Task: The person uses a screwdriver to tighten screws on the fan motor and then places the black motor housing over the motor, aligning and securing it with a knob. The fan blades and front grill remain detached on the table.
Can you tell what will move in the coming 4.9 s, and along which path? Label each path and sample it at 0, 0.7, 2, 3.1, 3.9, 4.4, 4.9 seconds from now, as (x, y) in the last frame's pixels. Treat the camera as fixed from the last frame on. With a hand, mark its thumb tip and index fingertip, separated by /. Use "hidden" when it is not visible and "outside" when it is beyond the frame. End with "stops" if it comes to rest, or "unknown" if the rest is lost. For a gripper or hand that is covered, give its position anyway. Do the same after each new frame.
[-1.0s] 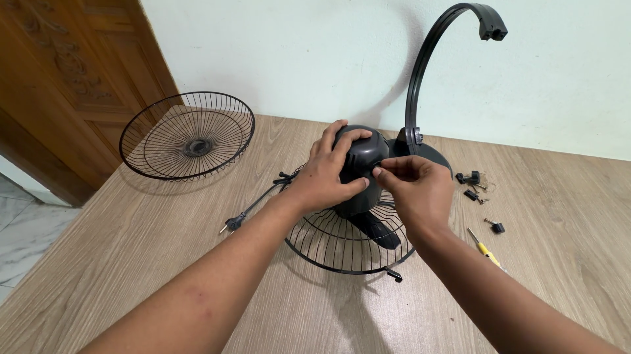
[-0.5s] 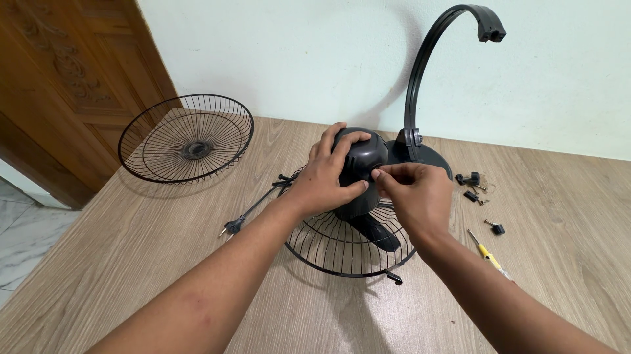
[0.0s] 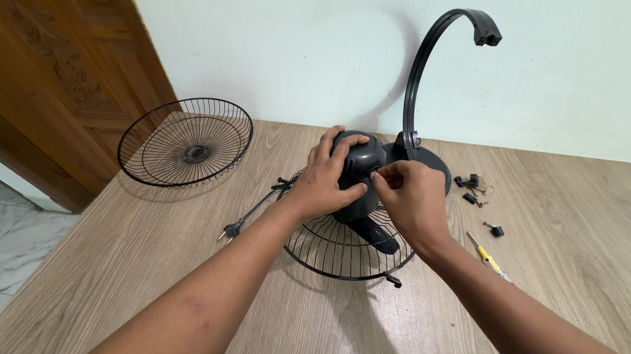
left hand: (362, 193)/(363, 138) (364, 193)/(364, 138) (381, 180)/(384, 168) (379, 181)/(382, 169) (378, 182)/(379, 167) (381, 177)/(379, 172) (382, 177)/(381, 166)
right hand: (375, 176)/(381, 174) (376, 177)/(380, 172) (389, 173)/(387, 180) stops

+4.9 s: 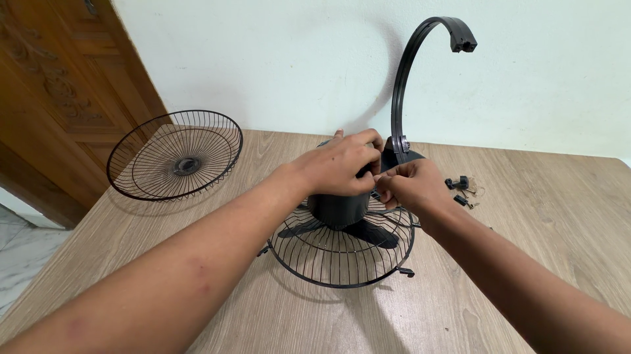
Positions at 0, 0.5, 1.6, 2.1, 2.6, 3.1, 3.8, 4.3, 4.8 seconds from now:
left hand: (371, 183)/(369, 172) (371, 181)/(369, 174) (368, 184)/(370, 170) (368, 182)/(369, 170) (367, 180)/(368, 173) (368, 180)/(367, 174) (368, 179)/(368, 172) (348, 151)/(342, 128) (349, 152)/(340, 132)
right hand: (378, 180)/(378, 188) (379, 179)/(378, 185) (380, 180)/(380, 187) (378, 178)/(377, 188) (378, 178)/(378, 187) (377, 179)/(377, 187) (378, 178)/(377, 188) (374, 178)/(377, 175) (371, 179)/(375, 172)

